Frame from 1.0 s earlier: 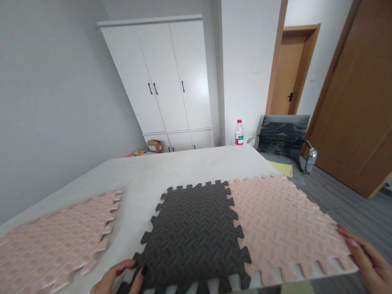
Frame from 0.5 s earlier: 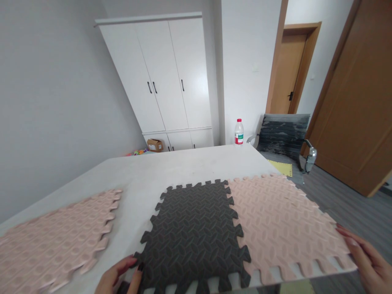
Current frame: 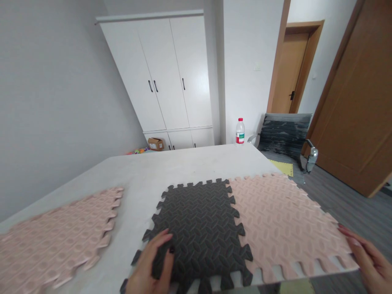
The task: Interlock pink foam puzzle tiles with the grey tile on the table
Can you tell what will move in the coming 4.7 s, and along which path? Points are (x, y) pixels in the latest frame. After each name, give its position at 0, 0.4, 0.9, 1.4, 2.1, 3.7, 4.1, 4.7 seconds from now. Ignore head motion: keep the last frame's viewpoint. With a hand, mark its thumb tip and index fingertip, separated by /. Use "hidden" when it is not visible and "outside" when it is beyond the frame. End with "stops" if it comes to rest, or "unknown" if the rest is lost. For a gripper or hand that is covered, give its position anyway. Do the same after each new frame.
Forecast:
pink foam puzzle tile: (61, 235) (61, 235) (61, 235) (61, 235) (61, 235) hidden hidden (247, 155)
left hand: (169, 252)/(169, 238) (238, 265)/(246, 244) (241, 268)/(250, 248) (247, 254)/(245, 235) (253, 249)/(244, 230) unknown
right hand: (350, 243)/(342, 234) (352, 243)/(343, 234) (349, 245)/(341, 234) (312, 208)/(306, 200) unknown

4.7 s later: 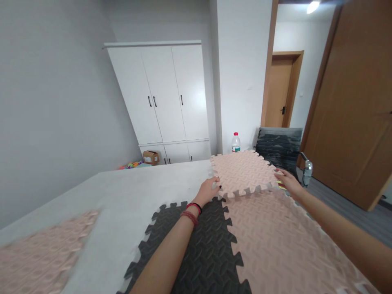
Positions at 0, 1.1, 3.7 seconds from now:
left hand: (222, 186)/(220, 182) (235, 197)/(235, 190) (240, 192)/(235, 185)
right hand: (275, 174)/(274, 169) (271, 183)/(269, 180) (276, 188)/(268, 180)

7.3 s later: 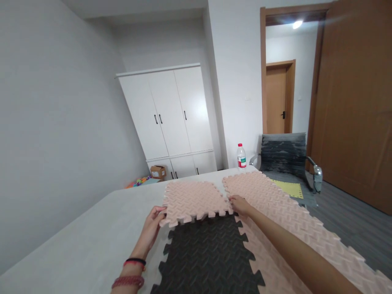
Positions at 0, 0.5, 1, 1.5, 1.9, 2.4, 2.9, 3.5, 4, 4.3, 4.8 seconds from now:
pink foam puzzle tile: (195, 199) (205, 196) stops
left hand: (166, 213)/(165, 211) (180, 206)/(178, 204) (184, 209)/(182, 208) (186, 213)/(183, 210) (191, 220)/(186, 210) (201, 214)/(192, 207) (203, 213)/(192, 208) (210, 216)/(190, 207) (191, 215)/(188, 213) (182, 222)/(185, 213) (191, 219)/(189, 209)
right hand: (230, 201)/(226, 202) (237, 201)/(232, 200) (233, 201)/(232, 200) (233, 205)/(230, 202) (232, 204)/(230, 201) (227, 208)/(227, 195) (226, 210)/(226, 197) (220, 214)/(226, 197) (230, 209)/(228, 199) (231, 208)/(228, 198) (229, 214)/(228, 198)

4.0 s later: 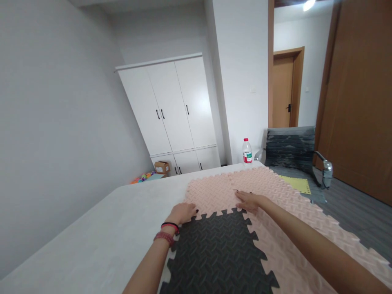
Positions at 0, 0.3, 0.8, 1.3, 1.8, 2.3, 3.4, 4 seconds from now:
left hand: (197, 211)/(194, 209) (188, 218)/(191, 209) (198, 216)/(194, 205) (200, 214)/(196, 203) (205, 213)/(195, 203) (207, 214)/(196, 201) (201, 206)/(196, 201) (201, 208)/(196, 201)
right hand: (237, 206)/(234, 195) (238, 204)/(235, 194) (237, 211)/(234, 194) (234, 193)/(233, 190) (230, 181)/(228, 175) unknown

